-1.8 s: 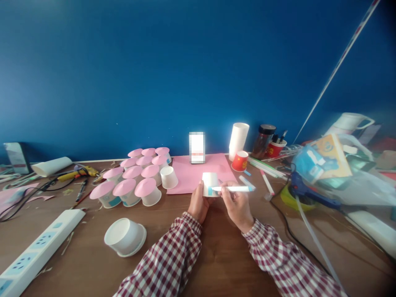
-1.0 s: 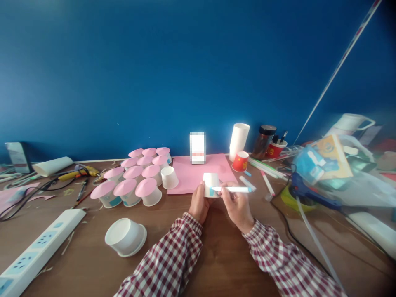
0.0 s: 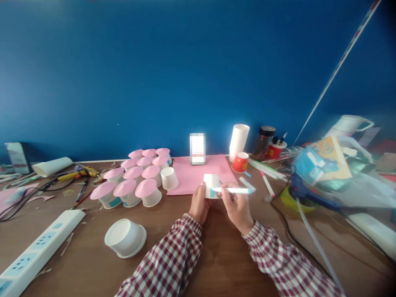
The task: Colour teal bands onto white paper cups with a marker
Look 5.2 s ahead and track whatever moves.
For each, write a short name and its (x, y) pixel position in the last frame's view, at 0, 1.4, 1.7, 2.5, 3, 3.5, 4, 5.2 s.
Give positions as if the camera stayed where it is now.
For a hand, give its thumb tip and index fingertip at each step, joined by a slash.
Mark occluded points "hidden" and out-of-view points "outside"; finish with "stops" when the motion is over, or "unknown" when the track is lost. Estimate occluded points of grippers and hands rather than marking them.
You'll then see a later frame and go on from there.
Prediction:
left hand: (205, 181)/(217, 182) (204, 181)/(216, 181) (204, 180)/(216, 181) (201, 180)/(212, 180) (200, 180)/(211, 179) (198, 180)/(208, 180) (199, 181)/(209, 181) (199, 180)/(212, 181)

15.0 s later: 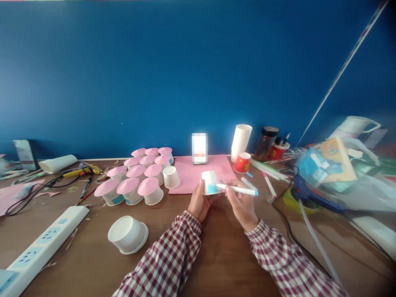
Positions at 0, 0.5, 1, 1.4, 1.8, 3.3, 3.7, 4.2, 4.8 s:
right hand: (227, 185)/(225, 183) (225, 187)/(224, 186) (229, 184)/(227, 188) (230, 184)/(228, 193) (230, 184)/(228, 195) (228, 185)/(228, 196) (228, 184)/(228, 195) (228, 184)/(226, 191) (223, 188)/(222, 188)

